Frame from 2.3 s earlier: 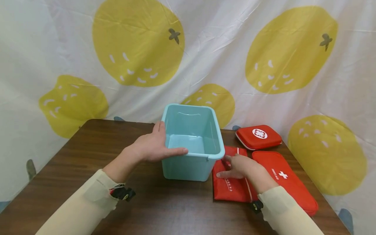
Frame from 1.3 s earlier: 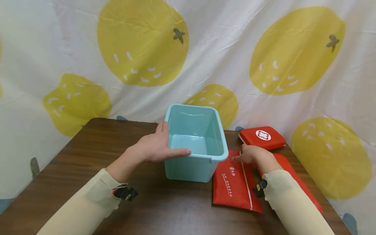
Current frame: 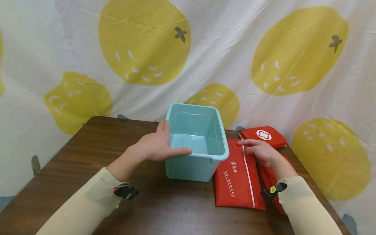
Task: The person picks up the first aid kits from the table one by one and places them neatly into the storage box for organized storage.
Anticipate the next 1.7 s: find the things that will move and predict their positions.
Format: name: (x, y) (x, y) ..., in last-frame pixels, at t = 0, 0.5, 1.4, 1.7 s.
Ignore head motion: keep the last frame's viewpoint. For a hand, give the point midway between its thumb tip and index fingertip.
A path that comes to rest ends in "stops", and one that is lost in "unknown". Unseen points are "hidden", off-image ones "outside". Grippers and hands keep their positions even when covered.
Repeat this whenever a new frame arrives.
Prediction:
flat red fabric pouch with white stripe: (238, 172) (241, 162) (248, 146) (252, 139)
right hand: (238, 144) (244, 134) (259, 122) (262, 119)

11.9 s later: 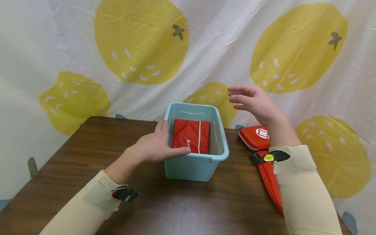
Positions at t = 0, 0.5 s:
right hand: (228, 96) (249, 130)

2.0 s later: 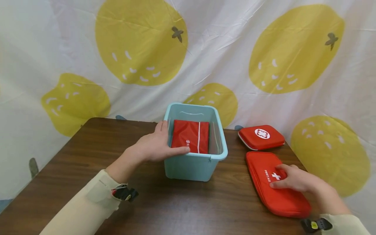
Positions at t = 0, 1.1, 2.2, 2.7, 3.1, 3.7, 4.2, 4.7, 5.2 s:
large red zippered first aid bag with white cross: (276, 181) (243, 174) (241, 173) (239, 174) (241, 171) (245, 165) (250, 159) (256, 152) (261, 143)
right hand: (271, 171) (242, 166) (246, 153) (245, 154) (246, 142) (247, 136) (254, 129) (263, 121) (270, 113)

